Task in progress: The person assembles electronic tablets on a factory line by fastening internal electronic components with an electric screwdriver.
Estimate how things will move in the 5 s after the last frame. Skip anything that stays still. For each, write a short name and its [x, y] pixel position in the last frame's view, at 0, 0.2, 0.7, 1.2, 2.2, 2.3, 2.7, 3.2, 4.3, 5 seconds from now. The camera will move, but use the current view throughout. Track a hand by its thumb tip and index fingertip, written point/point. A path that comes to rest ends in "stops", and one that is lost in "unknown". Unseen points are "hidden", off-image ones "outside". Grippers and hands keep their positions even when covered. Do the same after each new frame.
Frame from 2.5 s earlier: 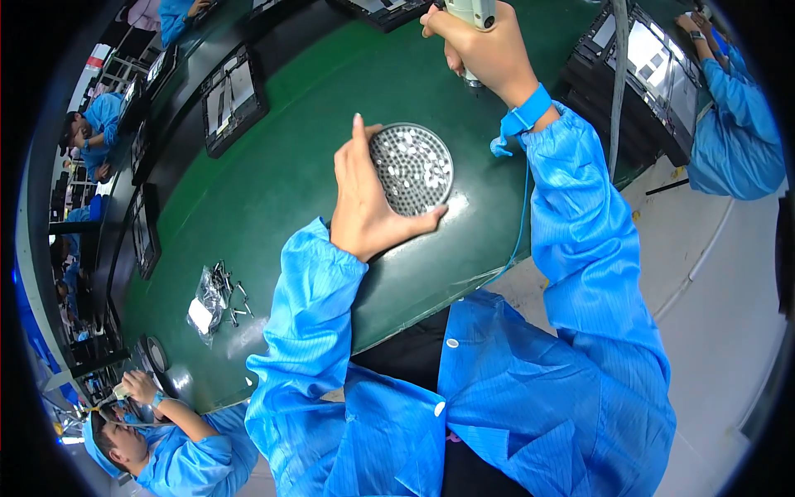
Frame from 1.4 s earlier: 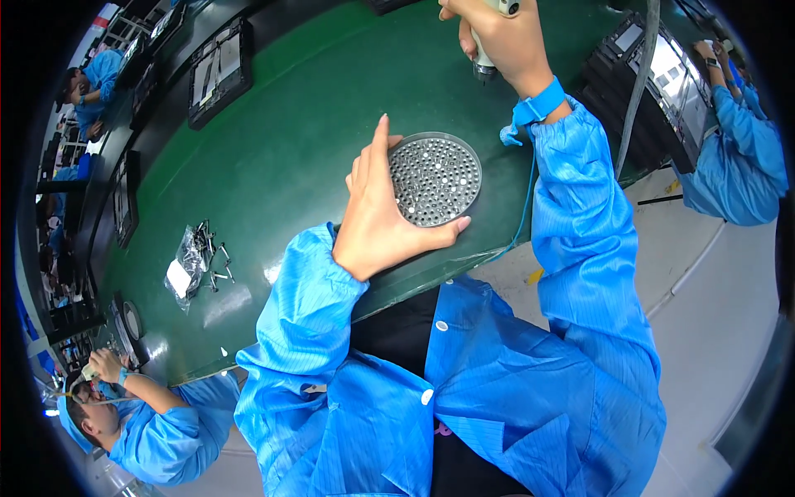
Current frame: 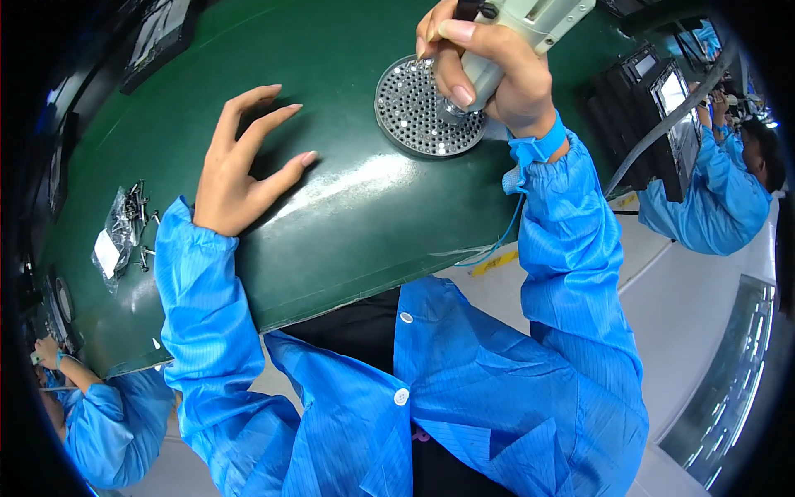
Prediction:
pale green electric screwdriver: [512, 37] [501, 40] [496, 42] [540, 2] [549, 9] [545, 3] outside outside [133, 46] [120, 82]
open black tablet with silver panels: outside outside outside outside [193, 131] [203, 191] [248, 230] stops
small metal bracket: hidden hidden hidden hidden hidden hidden hidden [145, 233] [189, 120] [209, 135]
left hand: [303, 159]/[296, 109] [306, 160]/[302, 123] [299, 162]/[296, 132] [239, 5]/[205, 12] [210, 171]/[172, 137] [220, 230]/[179, 194] [225, 257]/[195, 235] [141, 243]/[134, 242] [180, 133]/[187, 126] [195, 140]/[204, 131]
right hand: [440, 25]/[423, 45] [437, 24]/[424, 50] [433, 32]/[415, 53] [452, 11]/[418, 19] [487, 15]/[469, 7] [488, 5]/[465, 0] outside [382, 11]/[353, 11] [103, 78]/[110, 86] [90, 110]/[96, 116]

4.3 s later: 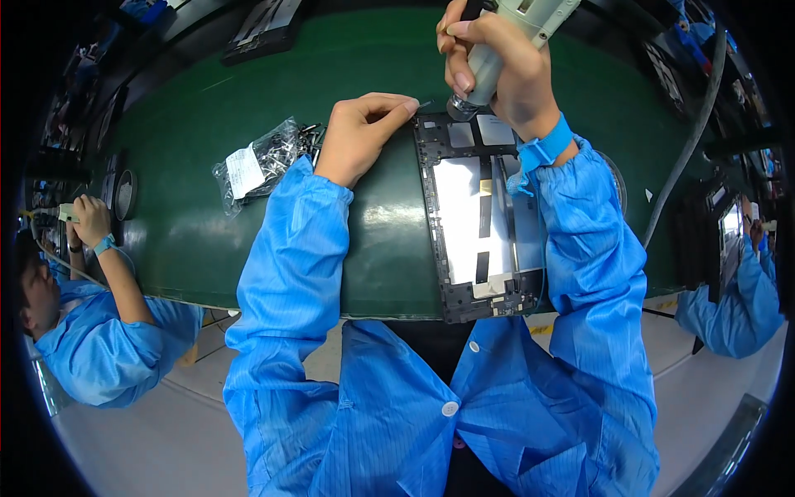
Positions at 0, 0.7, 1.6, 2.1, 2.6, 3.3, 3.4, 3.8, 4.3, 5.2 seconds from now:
pale green electric screwdriver: [512, 35] [494, 52] [440, 124] [440, 127] [436, 118] [425, 71] [437, 39] [660, 131] [651, 155] [640, 164]
open black tablet with silver panels: [482, 214] [482, 214] [482, 214] [482, 214] [482, 214] [482, 214] [482, 214] [479, 151] [438, 4] [380, 12]
small metal bracket: [422, 104] [437, 128] [441, 124] [441, 124] [431, 122] hidden hidden hidden hidden hidden
left hand: [413, 110]/[411, 107] [427, 126]/[428, 122] [421, 122]/[425, 113] [425, 120]/[429, 113] [420, 121]/[424, 114] [406, 132]/[401, 122] [447, 231]/[436, 192] [453, 235]/[442, 180] [427, 29]/[412, 8] [418, 72]/[423, 56]
right hand: [461, 23]/[445, 31] [441, 35]/[434, 44] [432, 28]/[423, 56] [414, 29]/[412, 49] [400, 32]/[401, 55] [378, 49]/[383, 62] [384, 57]/[392, 66] [638, 104]/[625, 85] [619, 153]/[608, 150] [616, 150]/[598, 151]

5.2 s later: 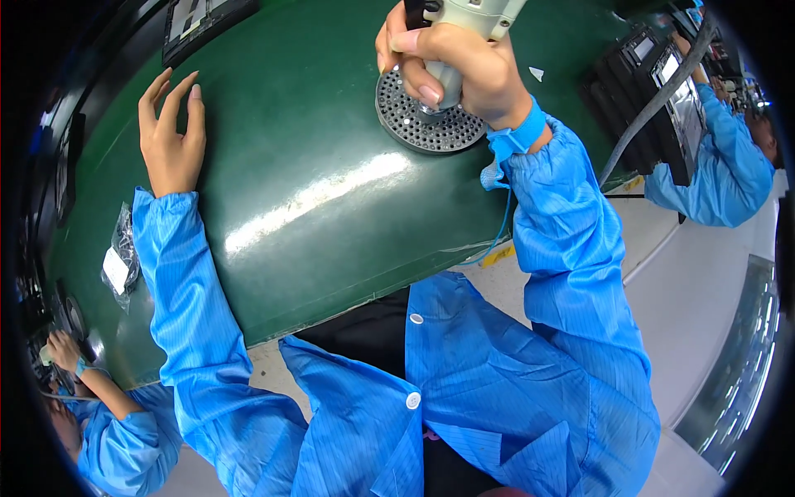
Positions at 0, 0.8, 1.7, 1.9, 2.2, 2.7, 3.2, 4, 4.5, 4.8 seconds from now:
pale green electric screwdriver: [465, 27] [525, 3] outside outside outside outside outside outside outside [142, 46]
open black tablet with silver panels and loose wire: hidden outside [215, 180] [236, 244] [246, 245] stops
small metal bracket: hidden hidden hidden hidden hidden [135, 289] [169, 130] [215, 131] [227, 141] [234, 154]
left hand: [194, 89]/[193, 71] outside [228, 210]/[212, 176] [268, 266]/[228, 236] [164, 279]/[158, 280] [140, 291]/[134, 289] [166, 133]/[175, 130] [201, 138]/[202, 131] [217, 150]/[222, 138] [222, 162]/[234, 155]
right hand: [406, 30]/[385, 47] [429, 29]/[398, 10] outside outside outside outside [197, 39]/[178, 40] [176, 40]/[163, 45] [156, 84]/[146, 73] [104, 119]/[118, 123]

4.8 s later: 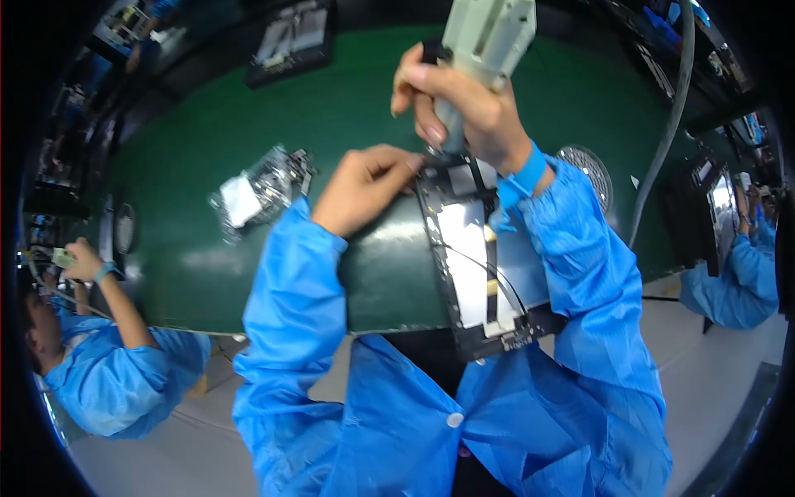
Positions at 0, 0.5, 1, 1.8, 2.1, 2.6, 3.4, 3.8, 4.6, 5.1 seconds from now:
pale green electric screwdriver: [478, 50] [433, 144] [421, 167] [422, 159] [423, 146] [543, 114] [666, 115] [642, 126] [637, 153] [625, 148]
open black tablet with silver panels and loose wire: [484, 255] [484, 255] [484, 255] [484, 255] [484, 255] [504, 277] [421, 54] [401, 9] [337, 23] [337, 23]
left hand: [417, 167]/[420, 166] [416, 168]/[422, 160] [408, 160]/[412, 155] [409, 166]/[412, 164] [404, 164]/[407, 163] [487, 288]/[485, 276] [417, 111]/[406, 66] [399, 44]/[383, 14] [440, 152]/[441, 140] [440, 154]/[443, 139]
right hand: [411, 69]/[397, 79] [402, 75]/[391, 97] [392, 74]/[380, 91] [374, 84]/[384, 113] [364, 87]/[373, 107] [518, 50]/[510, 35] [642, 105]/[631, 98] [613, 129]/[603, 126] [616, 133]/[603, 125] [609, 123]/[596, 115]

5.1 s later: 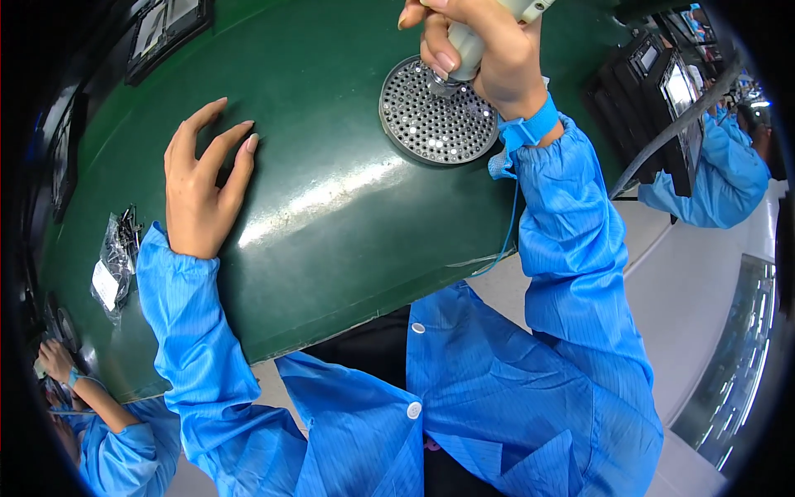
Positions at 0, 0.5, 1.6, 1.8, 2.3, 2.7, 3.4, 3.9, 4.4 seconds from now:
pale green electric screwdriver: [487, 25] [481, 26] outside outside outside outside outside outside [178, 76]
open black tablet with silver panels: hidden hidden outside outside hidden [158, 237] [240, 276] stops
small metal bracket: hidden hidden hidden hidden hidden hidden [168, 291] [200, 125] [217, 144]
left hand: [242, 144]/[239, 124] [242, 143]/[239, 124] outside outside outside [210, 221]/[178, 187] [157, 289]/[149, 279] [186, 142]/[194, 130] [204, 149]/[210, 135]
right hand: outside outside/[422, 13] outside [416, 5]/outside [394, 5]/outside outside outside [172, 20]/[182, 47] [124, 36]/[134, 60]

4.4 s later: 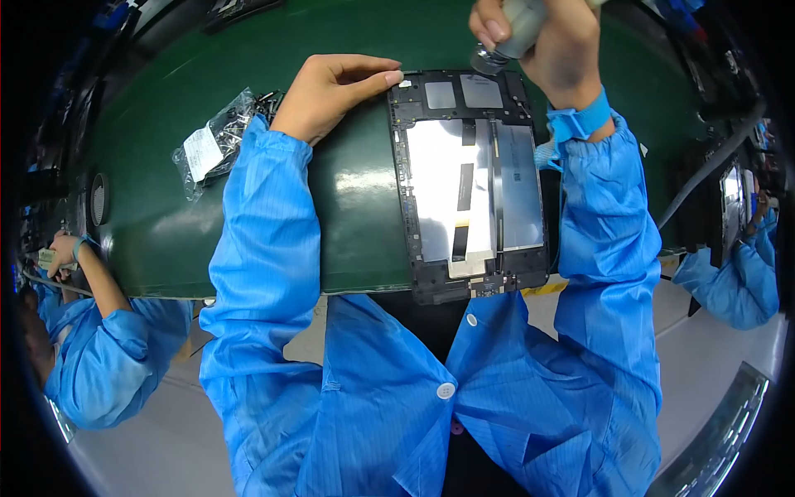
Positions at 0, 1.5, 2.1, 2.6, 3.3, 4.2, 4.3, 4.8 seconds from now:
pale green electric screwdriver: [518, 25] [421, 88] [417, 94] [422, 80] [638, 41] [669, 107] [665, 106] [655, 106]
open black tablet with silver panels: [470, 186] [470, 186] [470, 186] [470, 186] [497, 171] outside stops
small metal bracket: [406, 81] [420, 112] [420, 111] hidden hidden hidden hidden hidden
left hand: [398, 78]/[396, 70] [397, 106]/[405, 98] [393, 109]/[399, 105] [396, 107]/[401, 102] [459, 267]/[444, 214] [221, 91]/[194, 78] [205, 131]/[180, 122] [188, 146]/[185, 127]
right hand: outside outside/[375, 9] outside/[375, 28] outside/[368, 21] outside [650, 83]/[638, 81] [644, 79]/[633, 78] [637, 80]/[627, 74]

